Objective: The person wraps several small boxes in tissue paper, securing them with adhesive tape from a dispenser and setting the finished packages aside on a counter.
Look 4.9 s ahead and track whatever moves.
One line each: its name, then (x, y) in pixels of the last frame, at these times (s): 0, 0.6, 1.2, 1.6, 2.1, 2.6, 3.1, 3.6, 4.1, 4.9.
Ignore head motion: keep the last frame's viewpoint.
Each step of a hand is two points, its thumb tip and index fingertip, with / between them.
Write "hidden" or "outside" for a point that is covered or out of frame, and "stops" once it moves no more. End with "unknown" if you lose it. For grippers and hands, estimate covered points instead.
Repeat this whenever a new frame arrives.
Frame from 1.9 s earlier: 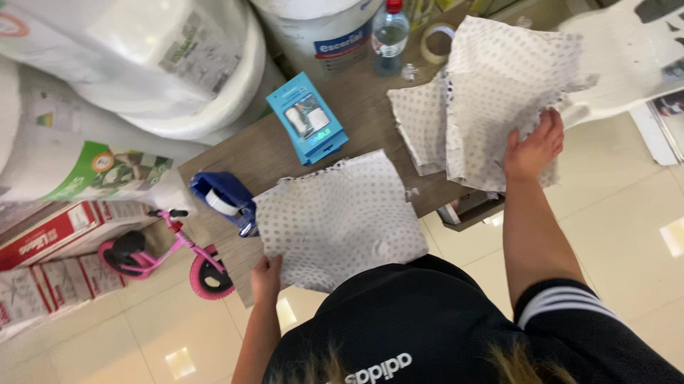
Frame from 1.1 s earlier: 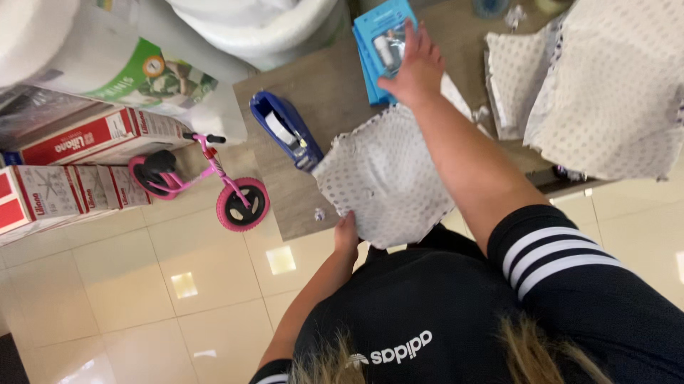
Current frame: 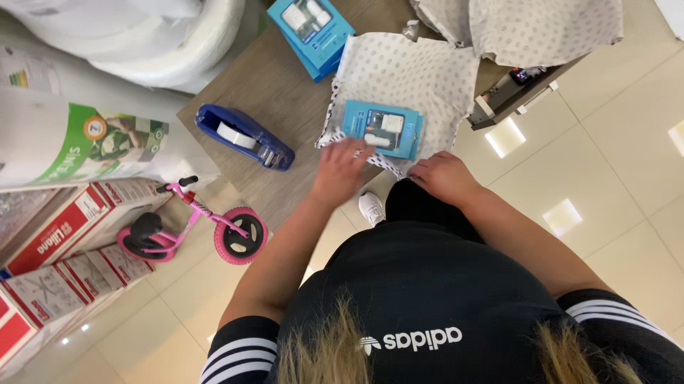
polka-dot tissue paper sheet: (406, 91) (405, 113) (399, 118) (402, 116) (396, 113) (386, 109) (385, 116) (377, 132) (378, 131) (306, 119)
left hand: (361, 167)/(373, 147) (335, 153)/(337, 153) (329, 145)/(328, 150) (391, 170)/(403, 146) (391, 169)/(405, 139) (383, 142)/(368, 139) (386, 147)/(391, 130) (384, 178)/(363, 133) (375, 189)/(367, 148) (353, 192)/(353, 175)
right hand: (409, 179)/(415, 174) (458, 130)/(461, 127) (453, 119)/(456, 122) (450, 121)/(458, 120) (402, 65)/(400, 59) (398, 121)/(407, 125) (386, 150)/(393, 131) (385, 147)/(384, 143) (388, 150)/(403, 135) (354, 164)/(343, 146)

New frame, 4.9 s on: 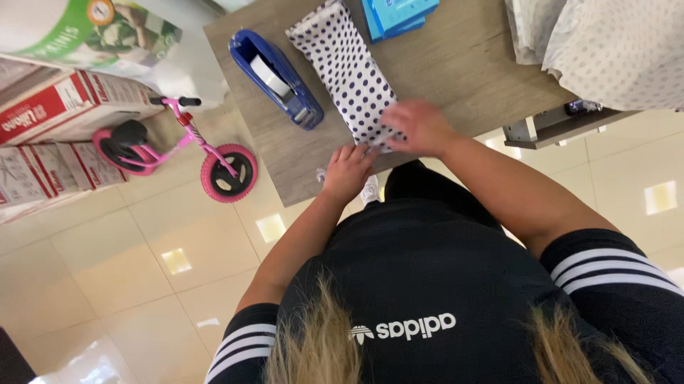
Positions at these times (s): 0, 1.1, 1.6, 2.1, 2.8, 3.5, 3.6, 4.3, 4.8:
left hand: (371, 168)/(377, 150) (371, 155)/(373, 144) (364, 149)/(363, 150) (368, 153)/(360, 150) (364, 142)/(344, 140) (364, 140)/(343, 132) (362, 140)/(343, 132) (346, 131)/(345, 128) (348, 131)/(344, 128)
right hand: (384, 140)/(378, 117) (386, 137)/(391, 135) (393, 147)/(396, 131) (385, 135)/(393, 133) (384, 127)/(400, 121) (333, 108)/(336, 89) (297, 108)/(303, 95) (302, 113)/(307, 118) (306, 115)/(315, 119)

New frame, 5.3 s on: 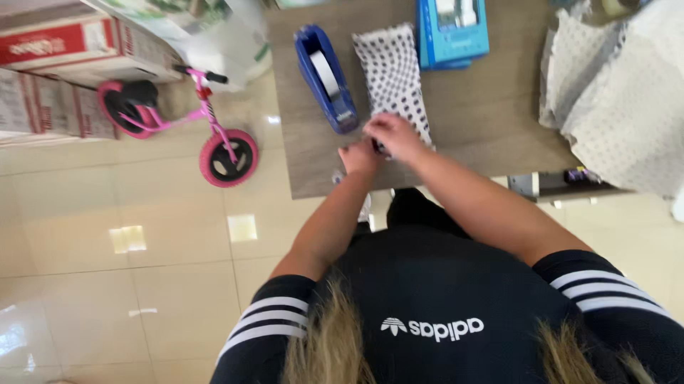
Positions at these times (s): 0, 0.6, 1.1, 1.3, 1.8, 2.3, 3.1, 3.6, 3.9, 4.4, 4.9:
polka-dot tissue paper sheet: (393, 85) (390, 90) (389, 90) (393, 88) (396, 87) (396, 87) (389, 91) (387, 89) (386, 87) (385, 88) (393, 102)
left hand: (379, 152)/(372, 147) (386, 157)/(370, 143) (394, 159)/(401, 150) (405, 164)/(404, 148) (405, 163)/(400, 162) (395, 163)/(393, 151) (382, 177)/(397, 159) (382, 179)/(397, 159) (380, 180)/(396, 159) (385, 185)/(396, 161) (402, 186)/(407, 155)
right hand: (366, 126)/(365, 124) (408, 156)/(408, 151) (408, 158)/(408, 154) (406, 164)/(409, 159) (442, 153)/(437, 138) (424, 156)/(436, 147) (407, 151)/(416, 146) (405, 151)/(424, 136) (404, 149)/(418, 125) (404, 151)/(419, 127) (397, 129)/(416, 96)

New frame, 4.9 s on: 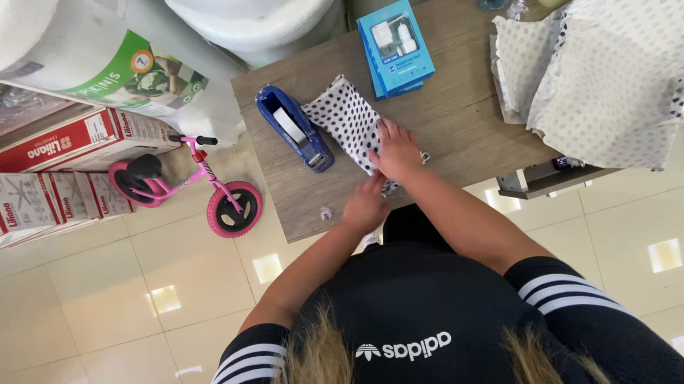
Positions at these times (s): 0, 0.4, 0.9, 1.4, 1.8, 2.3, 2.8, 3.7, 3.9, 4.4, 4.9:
polka-dot tissue paper sheet: (360, 130) (404, 181) (370, 171) (361, 131) (361, 132) (360, 133) (357, 129) (348, 118) stops
left hand: (387, 205)/(386, 175) (374, 197)/(390, 177) (372, 237)/(381, 212) (366, 202)/(376, 188) (368, 193)/(365, 191) (371, 202)/(371, 190) (362, 187)/(353, 186) (364, 192)/(361, 181) (363, 186)/(359, 175) (362, 187)/(357, 164) (362, 189)/(367, 173)
right hand: (369, 153)/(379, 120) (433, 204)/(402, 165) (397, 184)/(402, 162) (388, 201)/(385, 183) (390, 186)/(394, 183) (394, 186)/(396, 181) (388, 173)/(402, 168) (310, 148)/(311, 151) (308, 155)/(313, 162) (322, 159)/(329, 161) (377, 150)/(379, 146)

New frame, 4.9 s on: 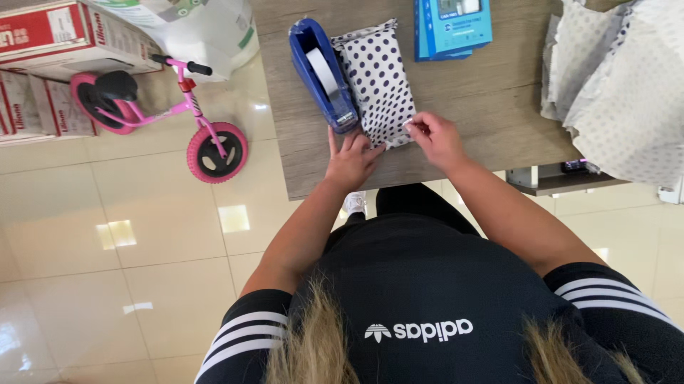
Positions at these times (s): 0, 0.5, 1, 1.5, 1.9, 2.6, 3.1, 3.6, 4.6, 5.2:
polka-dot tissue paper sheet: (378, 85) (377, 84) (376, 86) (375, 87) (374, 86) (373, 87) (371, 86) (374, 86) (443, 116) outside
left hand: (376, 164)/(384, 148) (375, 169)/(385, 148) (385, 163)/(386, 148) (382, 166)/(387, 149) (381, 168)/(386, 151) (381, 167)/(385, 151) (378, 167)/(384, 152) (379, 168)/(383, 153) (385, 158)/(383, 146) (407, 129)/(409, 122)
right hand: (406, 126)/(409, 122) (400, 143)/(399, 140) (398, 143)/(394, 139) (393, 146)/(382, 132) (388, 142)/(390, 134) (387, 147)/(390, 137) (391, 138)/(395, 123) (387, 156)/(390, 148) (479, 125)/(482, 110) outside

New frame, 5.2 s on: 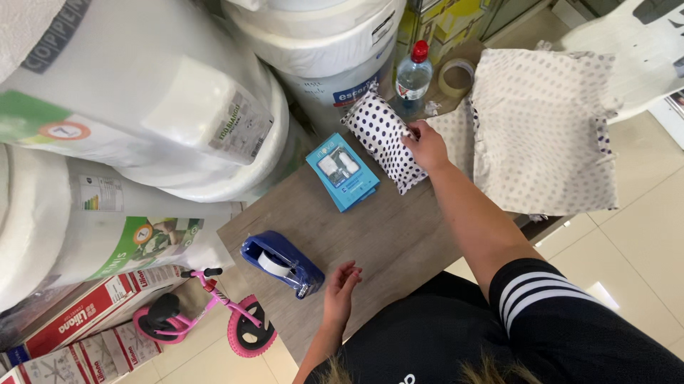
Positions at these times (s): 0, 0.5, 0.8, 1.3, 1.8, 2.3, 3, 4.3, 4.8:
blue charger box: (341, 169) (341, 169) (341, 169) (341, 169) (341, 169) (341, 169) (341, 169) (376, 257) (391, 268)
polka-dot tissue paper sheet: hidden hidden hidden (499, 130) (495, 135) (495, 153) (374, 273) (392, 248) (385, 246)
polka-dot tissue paper sheets: (543, 130) (543, 130) (535, 129) (534, 141) (542, 169) outside (484, 191) stops
left hand: (355, 272)/(355, 262) (340, 280)/(342, 275) (348, 294)/(354, 290) (439, 259)/(435, 243) (473, 162)/(469, 158) (445, 183)/(424, 164) (325, 300)/(314, 289) (415, 329)/(406, 317) (377, 300)/(385, 267)
right hand: (402, 136)/(409, 124) (413, 164)/(413, 164) (469, 173)/(497, 154) (532, 190)/(533, 192) (544, 194)/(545, 194) outside (424, 284)/(420, 281) (405, 292)/(387, 246) (430, 299)/(426, 280)

